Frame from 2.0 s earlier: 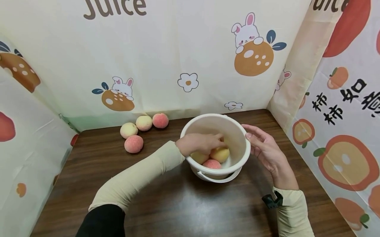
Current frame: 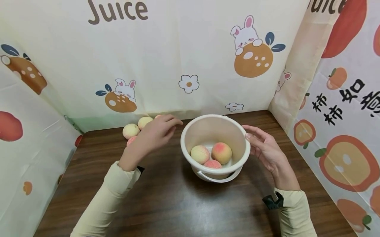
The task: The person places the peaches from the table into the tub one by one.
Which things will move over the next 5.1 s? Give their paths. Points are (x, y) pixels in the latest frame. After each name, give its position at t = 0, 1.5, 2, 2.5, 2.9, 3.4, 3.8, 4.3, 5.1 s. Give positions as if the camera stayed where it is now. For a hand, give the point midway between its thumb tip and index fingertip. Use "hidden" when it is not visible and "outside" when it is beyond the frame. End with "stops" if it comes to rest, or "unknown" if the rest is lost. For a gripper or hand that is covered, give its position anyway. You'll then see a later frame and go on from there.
pink peach: (134, 144) (136, 142) (136, 143) (138, 142) (138, 142) (145, 137) (150, 132) (158, 127) (177, 129)
left hand: (178, 126) (140, 141) (142, 140) (144, 141) (144, 140) (151, 133) (157, 130) (167, 128) (186, 129)

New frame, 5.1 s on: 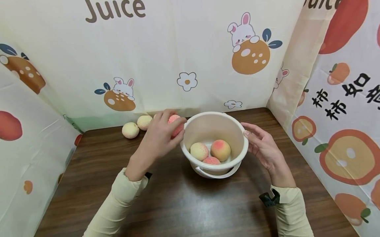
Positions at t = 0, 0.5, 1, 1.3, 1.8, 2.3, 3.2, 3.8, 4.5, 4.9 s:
pink peach: (174, 126) (191, 130) (203, 133) (206, 134) (208, 137) stops
left hand: (184, 127) (201, 132) (211, 137) (212, 140) (211, 146) (211, 144) (213, 141) (218, 136) (200, 110) (187, 106)

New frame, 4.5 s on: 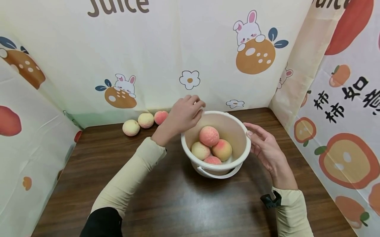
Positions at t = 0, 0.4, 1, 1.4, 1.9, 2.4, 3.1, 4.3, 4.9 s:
pink peach: (161, 118) (161, 118) (162, 118) (162, 118) (162, 118) (164, 120) (167, 127) (171, 122) (176, 116)
left hand: (203, 109) (189, 105) (174, 107) (169, 112) (167, 114) (167, 117) (172, 123) (176, 120) (183, 111)

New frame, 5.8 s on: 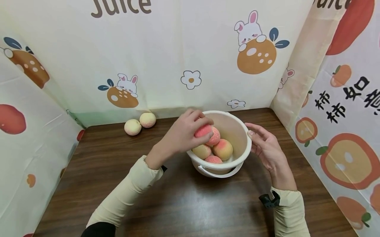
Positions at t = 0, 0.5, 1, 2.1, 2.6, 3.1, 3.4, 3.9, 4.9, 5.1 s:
pink peach: (202, 132) (209, 140) (207, 144) (204, 152) stops
left hand: (212, 129) (218, 140) (216, 148) (209, 157) (209, 157) (210, 155) (215, 150) (205, 131) (156, 112) (149, 112)

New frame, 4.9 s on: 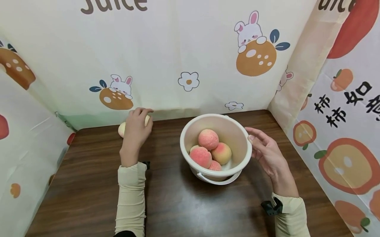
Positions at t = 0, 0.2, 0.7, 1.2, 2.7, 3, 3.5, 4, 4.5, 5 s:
pale yellow peach: (126, 130) (126, 130) (126, 129) (127, 128) (125, 124) (131, 122) (143, 119) (156, 120) (174, 123) (198, 133)
left hand: (152, 115) (144, 115) (134, 119) (131, 122) (130, 119) (135, 118) (148, 118) (162, 119) (183, 123) (207, 135)

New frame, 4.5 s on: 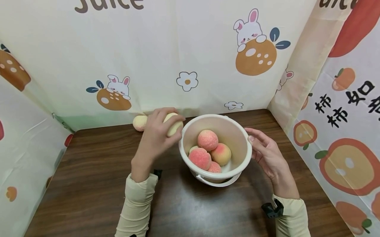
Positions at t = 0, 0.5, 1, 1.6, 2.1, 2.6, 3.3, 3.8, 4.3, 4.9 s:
pale yellow peach: (173, 124) (197, 135) (212, 143) (221, 151) (225, 158) stops
left hand: (181, 125) (207, 137) (222, 150) (230, 158) (235, 167) (236, 168) (235, 165) (223, 141) (202, 121) (174, 117)

